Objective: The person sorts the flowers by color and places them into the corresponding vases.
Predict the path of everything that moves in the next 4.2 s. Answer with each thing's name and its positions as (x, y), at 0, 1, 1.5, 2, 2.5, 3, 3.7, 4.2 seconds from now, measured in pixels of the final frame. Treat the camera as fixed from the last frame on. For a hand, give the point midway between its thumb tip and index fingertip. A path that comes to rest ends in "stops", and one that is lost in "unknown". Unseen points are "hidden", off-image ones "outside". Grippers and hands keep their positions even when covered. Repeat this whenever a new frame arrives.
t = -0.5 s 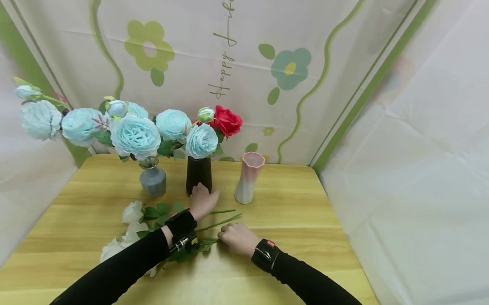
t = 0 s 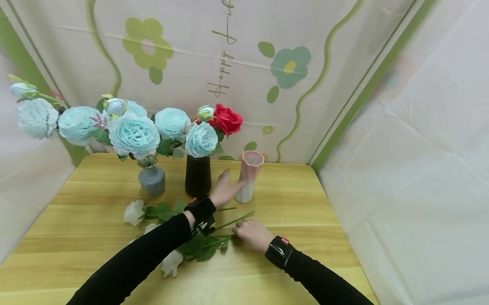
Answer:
white rose: (152, 230) (159, 229) (160, 228) (203, 240) (207, 241) (199, 256) (214, 260) (262, 175)
white rose: (176, 260) (187, 258) (187, 259) (188, 266) stops
white rose: (124, 250) (143, 248) stops
left hand: (235, 175) (253, 162) stops
right hand: (241, 237) (238, 239) (237, 234) (241, 227) (245, 227) (246, 224) (256, 214) (270, 189)

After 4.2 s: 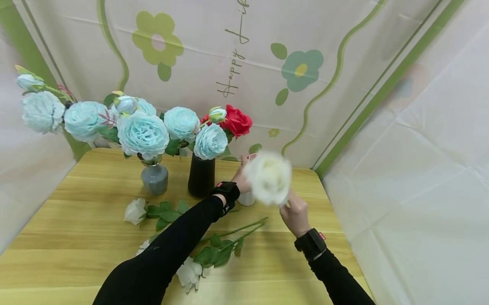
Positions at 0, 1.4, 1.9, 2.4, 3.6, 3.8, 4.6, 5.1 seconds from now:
white rose: (270, 180) (298, 102) (288, 112) (255, 138) stops
right hand: (276, 194) (265, 154) (260, 162) (266, 165) (244, 238) stops

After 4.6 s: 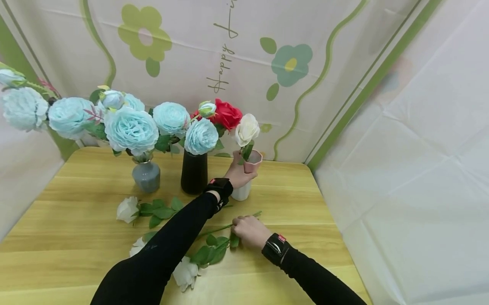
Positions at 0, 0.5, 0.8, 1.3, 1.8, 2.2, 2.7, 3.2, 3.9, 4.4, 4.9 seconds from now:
white rose: (191, 269) (190, 266) (188, 265) (185, 265) (188, 267) (190, 271) (227, 272) (244, 238) (307, 188) (353, 167) (351, 168)
right hand: (239, 233) (237, 235) (237, 235) (238, 238) (238, 238) (239, 240) (234, 244) (237, 235) (259, 207) (281, 178) (283, 159)

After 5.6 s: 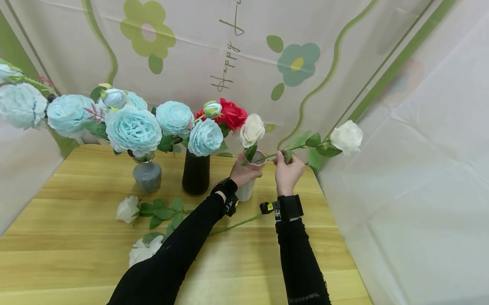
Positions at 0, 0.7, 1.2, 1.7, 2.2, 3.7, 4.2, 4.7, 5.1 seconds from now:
white rose: (335, 141) (283, 106) (270, 114) (265, 129) stops
right hand: (278, 150) (264, 152) (260, 154) (266, 158) (271, 169) (241, 220) (234, 226) (232, 230) (232, 232)

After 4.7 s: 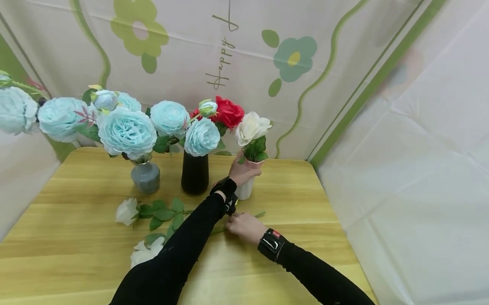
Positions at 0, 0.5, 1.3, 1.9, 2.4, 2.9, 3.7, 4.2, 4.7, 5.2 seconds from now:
white rose: (147, 249) (151, 250) (208, 290) (219, 269) (281, 173) (312, 137) (362, 115) (384, 105) (397, 108) (371, 98)
left hand: (253, 158) (255, 158) (256, 159) (256, 159) (257, 154) (258, 155) (256, 159) (252, 149) (249, 148) (257, 155)
right hand: (232, 229) (233, 231) (244, 233) (247, 226) (253, 212) (260, 200) (282, 170) (292, 154) (297, 146) (283, 146)

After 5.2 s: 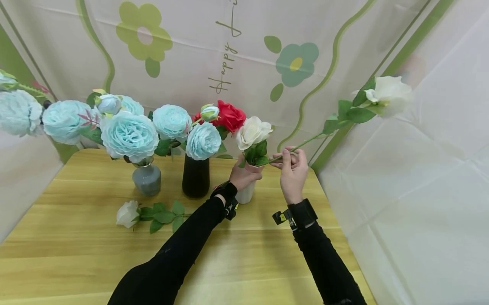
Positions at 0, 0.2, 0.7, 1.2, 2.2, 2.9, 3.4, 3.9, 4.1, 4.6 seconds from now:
white rose: (373, 104) (345, 91) (302, 84) (283, 119) stops
white rose: (133, 213) (133, 213) (133, 213) (133, 213) (133, 213) (133, 213) (133, 213) (142, 214) (155, 216) (162, 217)
right hand: (285, 151) (273, 151) (260, 154) (263, 155) (259, 196) (235, 216) (235, 215) (239, 219) (248, 219) (235, 225)

